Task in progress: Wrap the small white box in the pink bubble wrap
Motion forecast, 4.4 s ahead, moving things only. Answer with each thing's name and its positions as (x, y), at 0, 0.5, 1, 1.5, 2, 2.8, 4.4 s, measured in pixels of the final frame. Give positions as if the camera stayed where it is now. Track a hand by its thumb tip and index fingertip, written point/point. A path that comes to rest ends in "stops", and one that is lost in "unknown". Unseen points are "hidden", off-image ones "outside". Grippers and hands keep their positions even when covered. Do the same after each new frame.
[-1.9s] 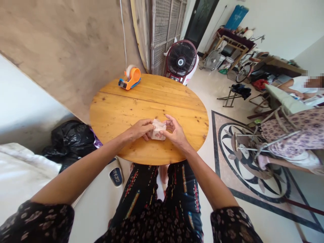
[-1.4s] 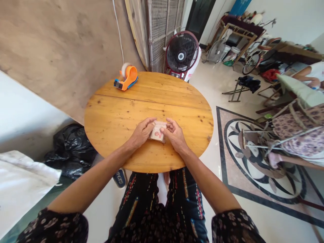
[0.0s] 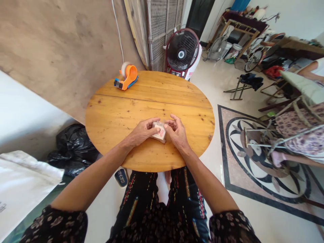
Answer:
right hand: (165, 125)/(169, 115) (165, 119)/(164, 115) (161, 125)/(159, 121) (164, 138)/(155, 127) (165, 141)/(154, 137) (160, 133)/(162, 119) (254, 100)/(249, 100)

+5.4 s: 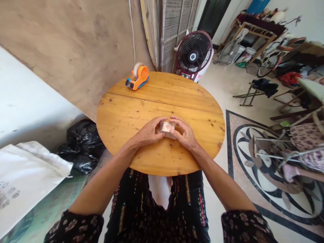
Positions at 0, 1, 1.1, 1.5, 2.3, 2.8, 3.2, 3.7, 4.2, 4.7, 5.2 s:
right hand: (170, 131)/(169, 122) (172, 133)/(176, 115) (170, 137)/(174, 116) (167, 136)/(170, 118) (166, 138)/(171, 116) (167, 134)/(170, 117) (167, 136)/(171, 117) (167, 135)/(170, 119) (167, 135)/(169, 119) (172, 139)/(176, 117) (172, 136)/(174, 117)

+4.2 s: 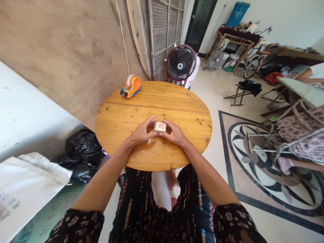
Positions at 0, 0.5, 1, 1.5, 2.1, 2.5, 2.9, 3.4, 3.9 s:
left hand: (156, 134)/(156, 116) (153, 132)/(154, 119) (154, 133)/(157, 123) (154, 132)/(158, 127) (152, 132)/(156, 122) (153, 132)/(159, 126) (154, 133)/(158, 120) (154, 134)/(160, 124) (154, 135)/(161, 124)

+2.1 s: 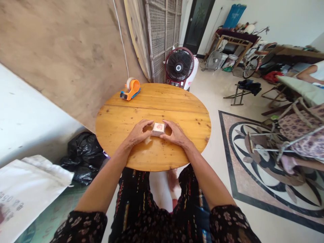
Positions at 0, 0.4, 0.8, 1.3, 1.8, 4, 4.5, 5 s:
left hand: (151, 132)/(155, 123) (152, 133)/(158, 127) (153, 133)/(156, 120) (153, 135)/(159, 125) (153, 136)/(159, 125) (152, 136)/(155, 116) stops

